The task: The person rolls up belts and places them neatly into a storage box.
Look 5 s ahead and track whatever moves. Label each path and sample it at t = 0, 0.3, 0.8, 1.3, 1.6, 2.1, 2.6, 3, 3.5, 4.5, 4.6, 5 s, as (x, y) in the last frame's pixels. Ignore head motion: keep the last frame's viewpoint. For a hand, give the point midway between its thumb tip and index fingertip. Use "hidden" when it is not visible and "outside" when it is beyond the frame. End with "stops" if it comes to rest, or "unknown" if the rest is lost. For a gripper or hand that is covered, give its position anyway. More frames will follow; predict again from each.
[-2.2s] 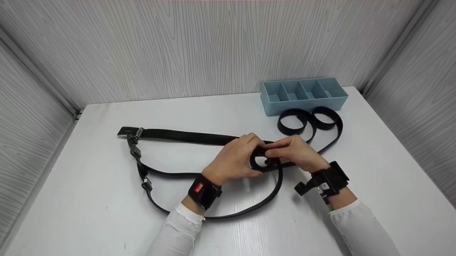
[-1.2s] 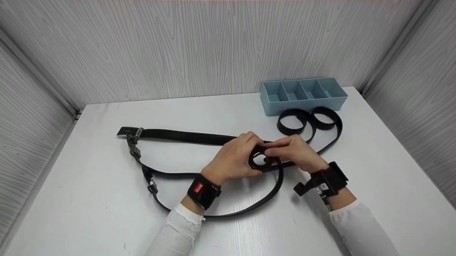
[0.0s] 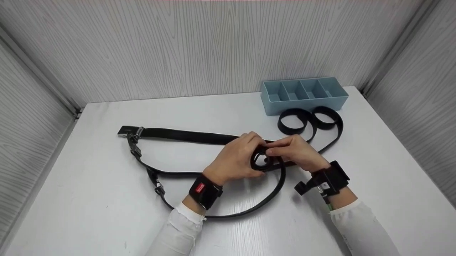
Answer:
left hand: (261, 156) (260, 153) (256, 147) (261, 157) (257, 150) (258, 151) (261, 156) (257, 147) (258, 153) stops

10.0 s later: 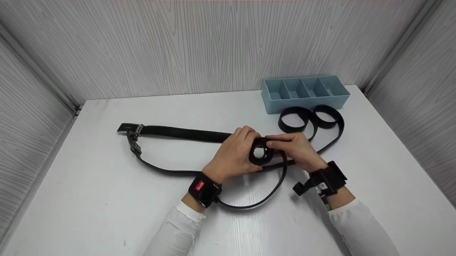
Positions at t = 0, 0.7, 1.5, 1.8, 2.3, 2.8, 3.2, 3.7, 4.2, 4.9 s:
black belt with metal buckle: (263, 160) (262, 158) (266, 169) (263, 160) stops

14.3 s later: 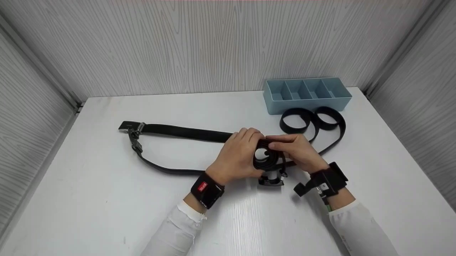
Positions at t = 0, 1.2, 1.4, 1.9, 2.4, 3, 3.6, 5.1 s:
black belt with metal buckle: (267, 162) (268, 162) (266, 156) (269, 161) (269, 161) (268, 157) (271, 161) (276, 140)
left hand: (260, 152) (261, 152) (259, 146) (260, 151) (260, 152) (259, 148) (263, 154) (258, 129)
right hand: (265, 138) (265, 138) (267, 136) (269, 139) (266, 139) (267, 138) (269, 142) (275, 126)

